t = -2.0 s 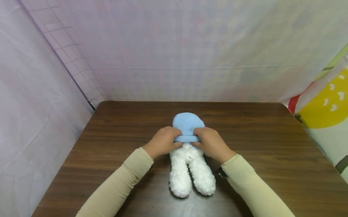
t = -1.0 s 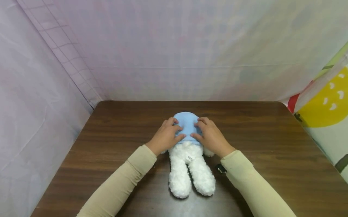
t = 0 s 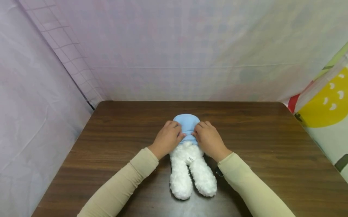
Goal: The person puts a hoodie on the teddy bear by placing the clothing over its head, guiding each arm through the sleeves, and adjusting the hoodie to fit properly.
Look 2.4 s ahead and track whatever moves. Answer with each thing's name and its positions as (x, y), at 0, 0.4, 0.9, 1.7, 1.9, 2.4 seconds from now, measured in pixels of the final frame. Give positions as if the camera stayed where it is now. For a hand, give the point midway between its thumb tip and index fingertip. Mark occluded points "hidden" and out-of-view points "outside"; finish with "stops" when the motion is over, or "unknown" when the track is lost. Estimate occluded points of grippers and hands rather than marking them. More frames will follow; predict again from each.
right hand: (198, 133) (198, 130) (196, 122) (197, 125) (197, 126) (199, 129)

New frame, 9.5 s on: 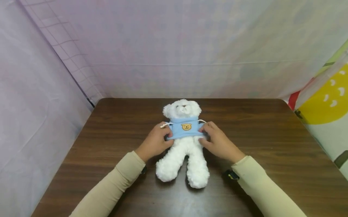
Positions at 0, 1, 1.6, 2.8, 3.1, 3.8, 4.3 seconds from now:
left hand: (175, 139) (179, 141) (176, 134) (177, 134) (178, 135) (166, 125) (167, 126)
right hand: (203, 136) (200, 138) (192, 142) (193, 140) (193, 140) (198, 143) (198, 142)

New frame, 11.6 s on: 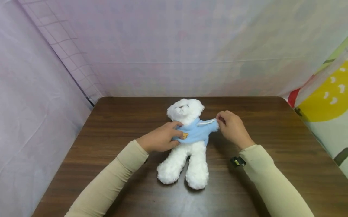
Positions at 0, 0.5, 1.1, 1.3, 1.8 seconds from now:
white plush teddy bear: (187, 142) (188, 142) (193, 141) stops
left hand: (187, 139) (191, 134) (184, 132) (186, 132) (193, 129)
right hand: (221, 120) (218, 130) (232, 128) (231, 129) (210, 131)

